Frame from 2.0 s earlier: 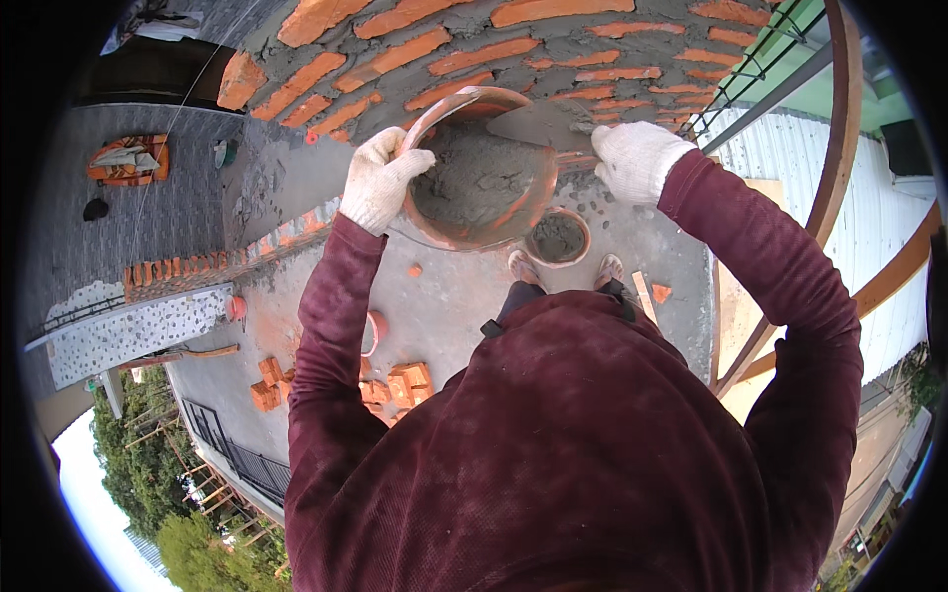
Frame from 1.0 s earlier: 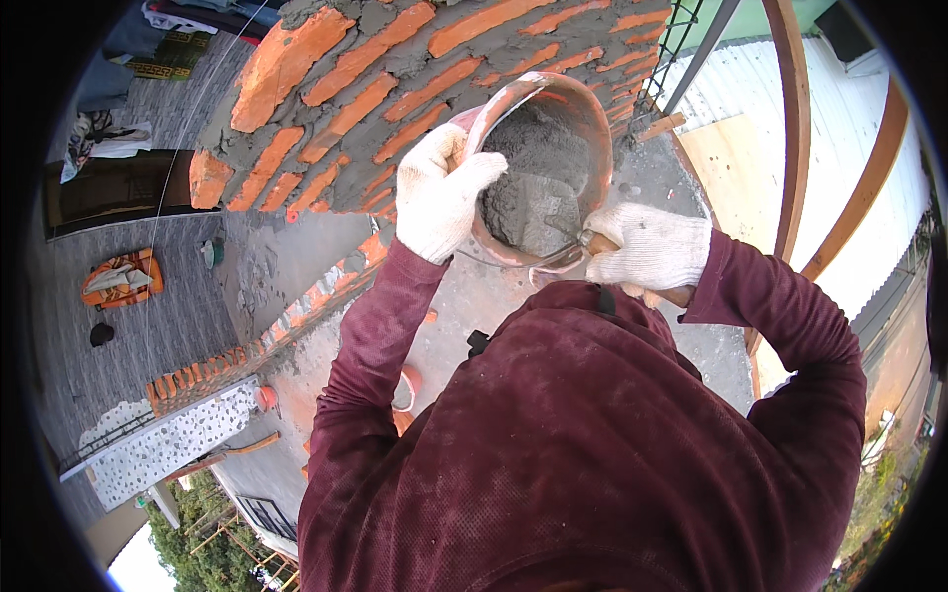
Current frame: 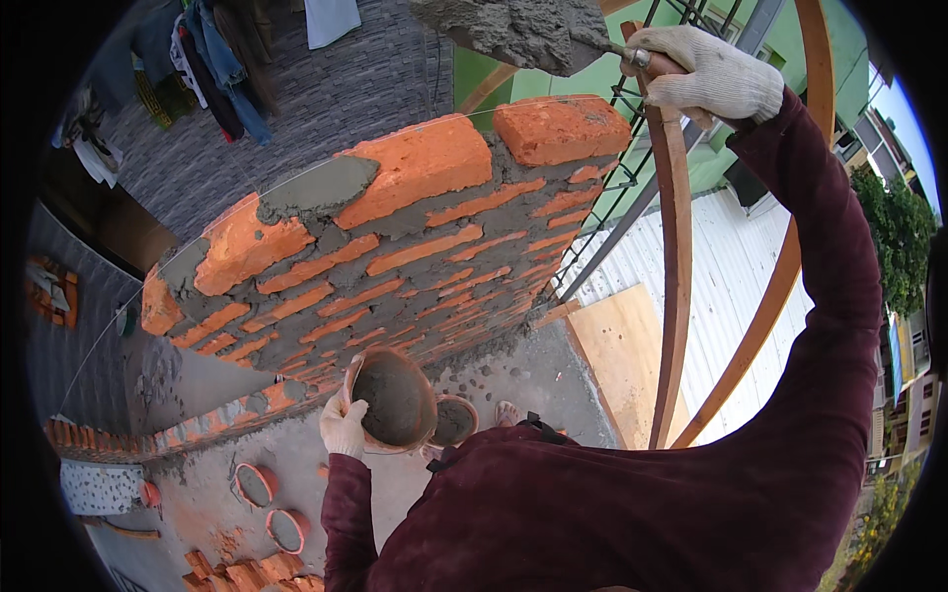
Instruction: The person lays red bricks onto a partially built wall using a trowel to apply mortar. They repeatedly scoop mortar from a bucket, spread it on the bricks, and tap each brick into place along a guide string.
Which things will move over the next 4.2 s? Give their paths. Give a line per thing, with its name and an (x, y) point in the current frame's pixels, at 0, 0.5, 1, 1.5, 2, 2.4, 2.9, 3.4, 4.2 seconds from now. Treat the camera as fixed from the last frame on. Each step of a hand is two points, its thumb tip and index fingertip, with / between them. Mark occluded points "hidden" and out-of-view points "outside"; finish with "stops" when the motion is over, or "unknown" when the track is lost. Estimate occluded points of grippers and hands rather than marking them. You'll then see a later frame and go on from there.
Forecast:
orange mortar bucket: (390, 400) (392, 417) (390, 408) (402, 412) (400, 413) (390, 421) (362, 436) (349, 449) (343, 449)
steel trowel with wooden handle: (570, 36) (643, 124) (562, 130) (587, 135) (592, 149) (543, 141) (511, 212) (687, 82) hidden
left hand: (360, 403)/(353, 411) (360, 422)/(353, 428) (365, 410)/(353, 421) (375, 412)/(363, 419) (371, 414)/(360, 421) (363, 421)/(351, 428) (332, 437)/(326, 438) (323, 456)/(319, 450) (309, 465)/(306, 470)
right hand: (645, 105)/(629, 70) (697, 182)/(700, 176) (587, 117)/(604, 149) (612, 129)/(631, 151) (628, 142)/(645, 160) (571, 132)/(588, 168) (507, 260)/(503, 259) (721, 154)/(730, 137) unknown

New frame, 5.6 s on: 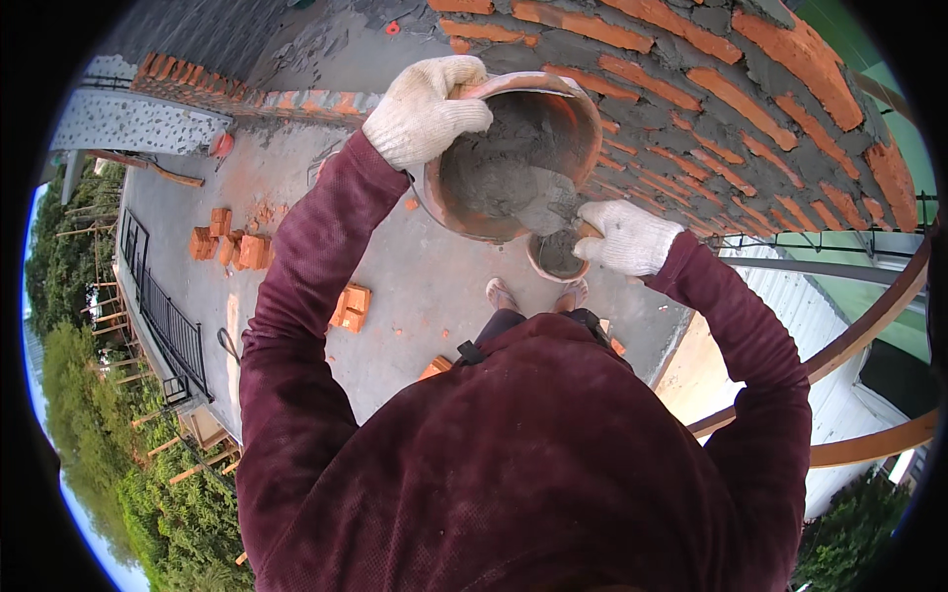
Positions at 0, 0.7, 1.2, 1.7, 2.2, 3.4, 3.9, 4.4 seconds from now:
orange mortar bucket: (514, 157) (470, 128) (390, 122) (394, 118) (416, 125) (431, 113) (412, 100) (435, 144)
steel trowel with wooden handle: (545, 203) (556, 134) hidden outside outside outside (509, 101) (499, 143)
left hand: (483, 115)/(469, 100) (389, 97)/(388, 117) (358, 119)/(347, 128) (365, 115)/(354, 123) (393, 122)/(380, 129) (406, 109)/(395, 111) (380, 86)/(375, 90) (398, 107)/(384, 105)
right hand: (586, 239)/(591, 228) (634, 178)/(638, 186) unknown

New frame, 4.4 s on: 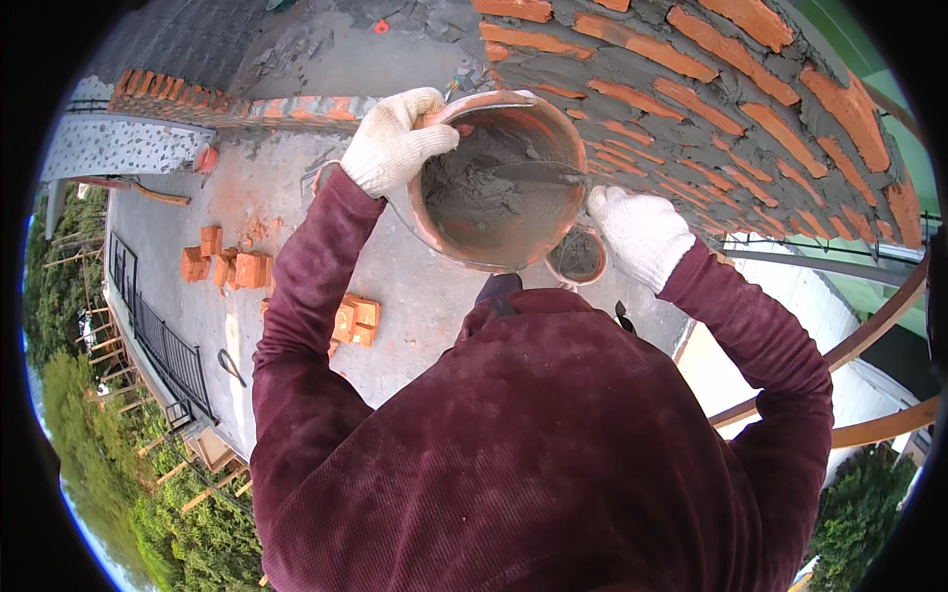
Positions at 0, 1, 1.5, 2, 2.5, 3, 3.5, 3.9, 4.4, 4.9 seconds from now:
orange mortar bucket: (498, 181) (385, 276) (329, 361) (298, 374) (277, 322) (225, 280) (183, 238) (173, 214) (190, 193) (195, 191)
steel trowel with wooden handle: (555, 175) (539, 212) (416, 161) (351, 140) (267, 138) (265, 129) (215, 134) (187, 139) (187, 144) (211, 151)
left hand: (452, 136)/(433, 132) (357, 295)/(354, 295) (326, 383)/(325, 378) (301, 393)/(303, 395) (275, 338)/(278, 342) (223, 295)/(224, 295) (179, 254)/(179, 256) (171, 225)/(171, 226) (188, 200)/(191, 202) (193, 197)/(195, 199)
right hand: (609, 222)/(607, 202) (578, 243)/(578, 230) (521, 260)/(527, 256) (374, 138)/(380, 131) (270, 143)/(279, 136) (268, 134)/(277, 129) (240, 137)/(249, 131) (188, 131)/(192, 127) (184, 139)/(188, 134) (210, 146)/(214, 141)

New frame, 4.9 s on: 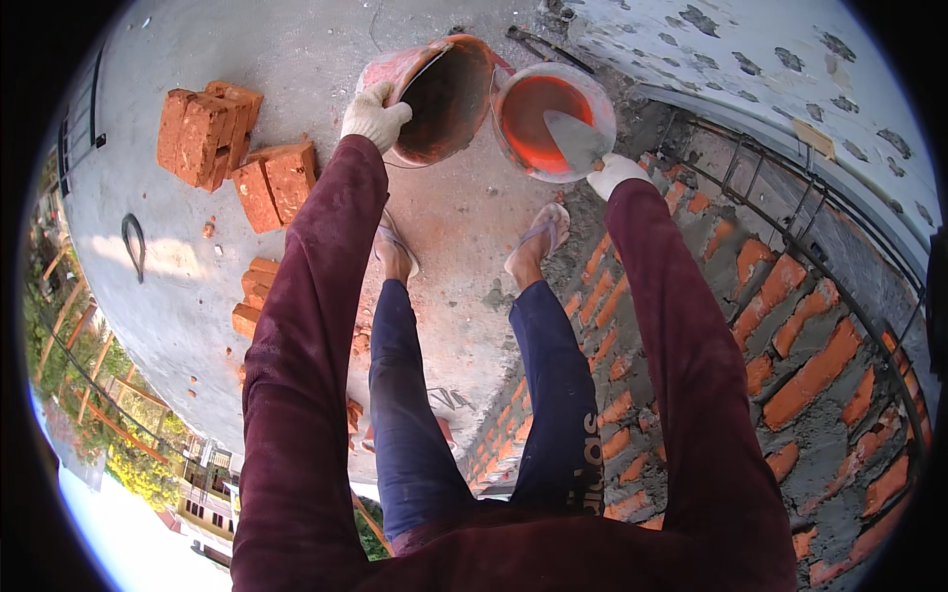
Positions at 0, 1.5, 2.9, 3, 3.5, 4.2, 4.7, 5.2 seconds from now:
orange mortar bucket: (432, 101) (398, 121) (393, 126) (400, 123) (342, 144) (183, 522) outside outside
steel trowel with wooden handle: (582, 145) (430, 117) (377, 154) (375, 149) (383, 88) (143, 482) (287, 559) outside
left hand: (406, 109)/(399, 106) (358, 113)/(357, 125) (340, 109)/(347, 114) (340, 112)/(348, 118) (300, 143)/(307, 145) (178, 529)/(190, 515) outside/(293, 591) outside
right hand: (596, 176)/(608, 167) (466, 144)/(464, 132) (395, 168)/(398, 171) (393, 147)/(389, 152) (429, 153)/(426, 127) (163, 506)/(146, 485) (276, 574)/(270, 560) outside

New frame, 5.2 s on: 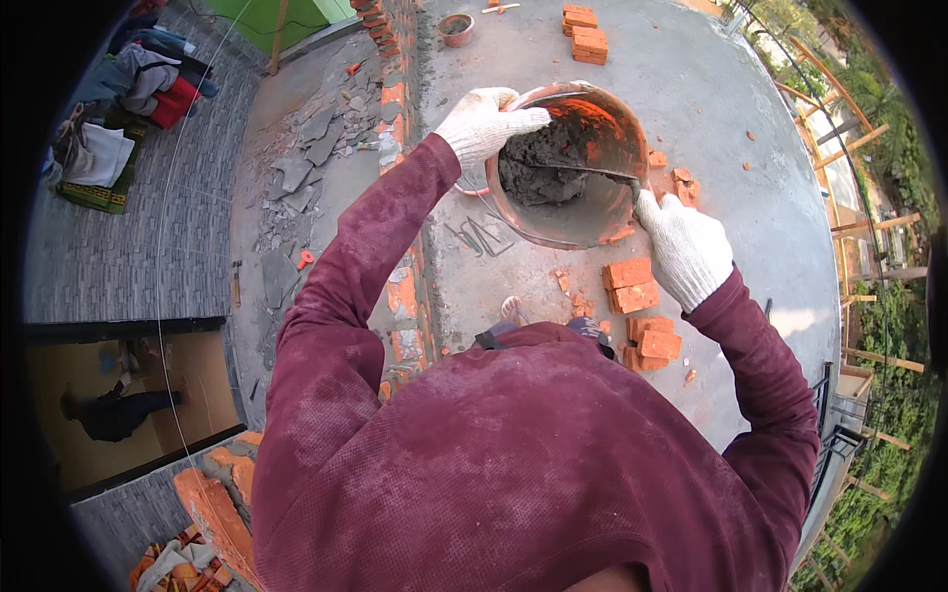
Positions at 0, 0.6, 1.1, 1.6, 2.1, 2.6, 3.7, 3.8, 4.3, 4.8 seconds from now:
orange mortar bucket: (566, 166) (494, 62) outside outside outside outside outside outside outside outside
steel trowel with wooden handle: (600, 173) (495, 17) outside outside outside outside outside outside outside outside
left hand: (550, 120)/(524, 129) (465, 28)/(443, 47) outside outside outside outside outside outside outside outside
right hand: (662, 231)/(656, 206) (542, 32)/(525, 20) outside outside outside outside outside outside outside outside

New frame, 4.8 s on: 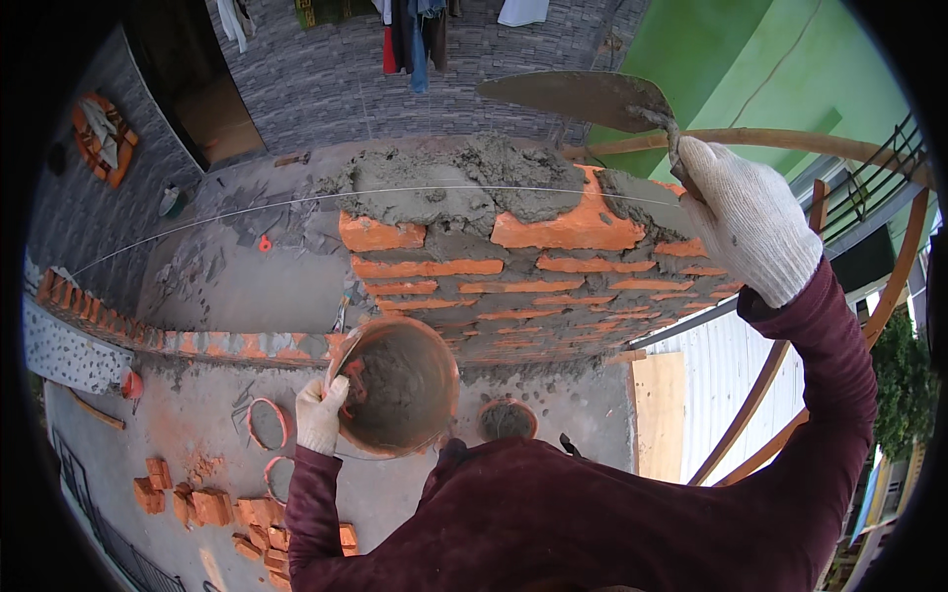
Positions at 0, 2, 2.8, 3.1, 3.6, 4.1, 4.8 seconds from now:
orange mortar bucket: (393, 385) (518, 433) (533, 425) (597, 429) (579, 406) (495, 393) (488, 389)
steel trowel with wooden handle: (615, 104) (520, 419) (590, 375) (576, 423) (601, 454) (717, 212) (661, 147)
left hand: (344, 377)/(337, 399) (469, 407)/(439, 419) (531, 394)/(504, 364) (599, 404)/(568, 383) (530, 388)/(509, 403) (418, 380)/(418, 401) (435, 371)/(424, 394)
right hand: (697, 195)/(687, 163) (577, 430)/(567, 413) (625, 432)/(624, 410) (607, 459)/(605, 442) (651, 476)/(637, 467) (783, 282)/(755, 251) (739, 202)/(729, 173)

